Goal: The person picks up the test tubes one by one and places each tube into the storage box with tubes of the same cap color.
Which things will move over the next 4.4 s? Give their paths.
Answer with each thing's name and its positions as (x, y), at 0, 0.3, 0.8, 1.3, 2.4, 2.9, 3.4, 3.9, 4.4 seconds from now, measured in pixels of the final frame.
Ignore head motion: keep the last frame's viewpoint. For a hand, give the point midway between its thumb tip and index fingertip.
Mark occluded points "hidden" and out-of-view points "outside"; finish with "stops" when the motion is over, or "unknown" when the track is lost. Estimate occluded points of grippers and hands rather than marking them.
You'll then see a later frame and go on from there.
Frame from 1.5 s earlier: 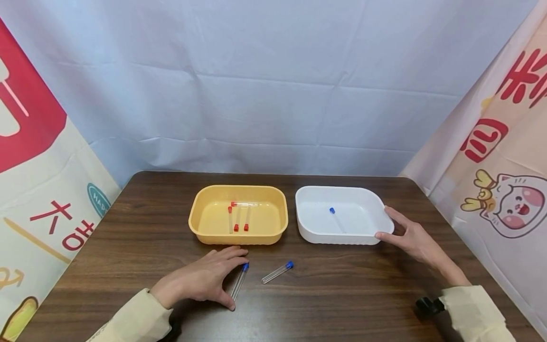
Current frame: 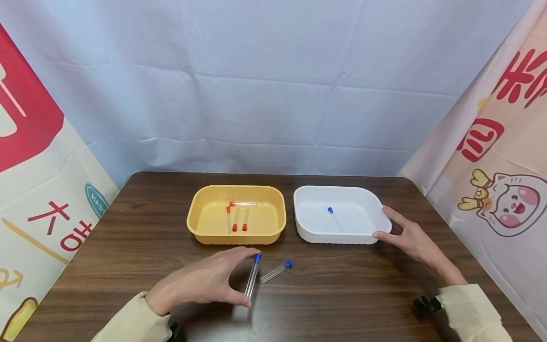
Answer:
clear test tube with blue cap: (253, 276) (263, 268) (278, 254) (297, 243) (328, 214) (336, 208) (341, 208) (344, 212) (343, 212)
left hand: (263, 275) (274, 265) (287, 253) (306, 241) (337, 213) (343, 208) (348, 208) (352, 215) (351, 214)

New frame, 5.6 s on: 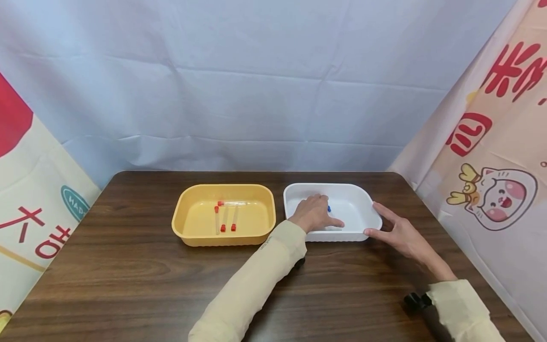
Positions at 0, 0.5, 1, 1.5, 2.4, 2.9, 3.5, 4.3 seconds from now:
left hand: (341, 213) (333, 192) (331, 194) (310, 202) (280, 231) (274, 255) (273, 265) (274, 271)

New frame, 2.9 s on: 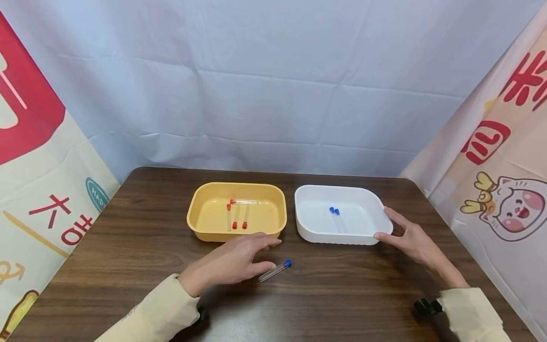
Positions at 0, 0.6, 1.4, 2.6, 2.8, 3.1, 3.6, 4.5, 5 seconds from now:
clear test tube with blue cap: (275, 271) (275, 271) (275, 270) (275, 275) (275, 275) (275, 276) (275, 276) (283, 278) (304, 266)
left hand: (284, 253) (283, 263) (284, 269) (286, 267) (286, 273) (284, 275) (285, 276) (292, 277) (314, 264)

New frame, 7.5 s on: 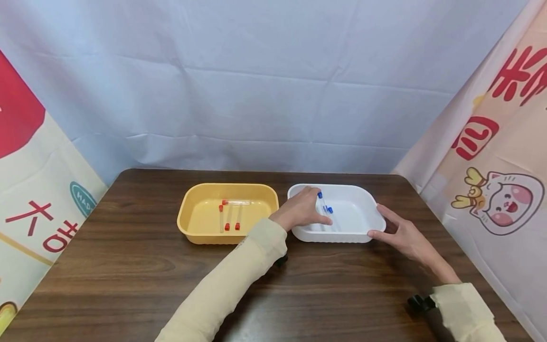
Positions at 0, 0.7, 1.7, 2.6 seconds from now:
clear test tube with blue cap: (323, 205) (319, 216) stops
left hand: (332, 206) (328, 216) (323, 198) (270, 189)

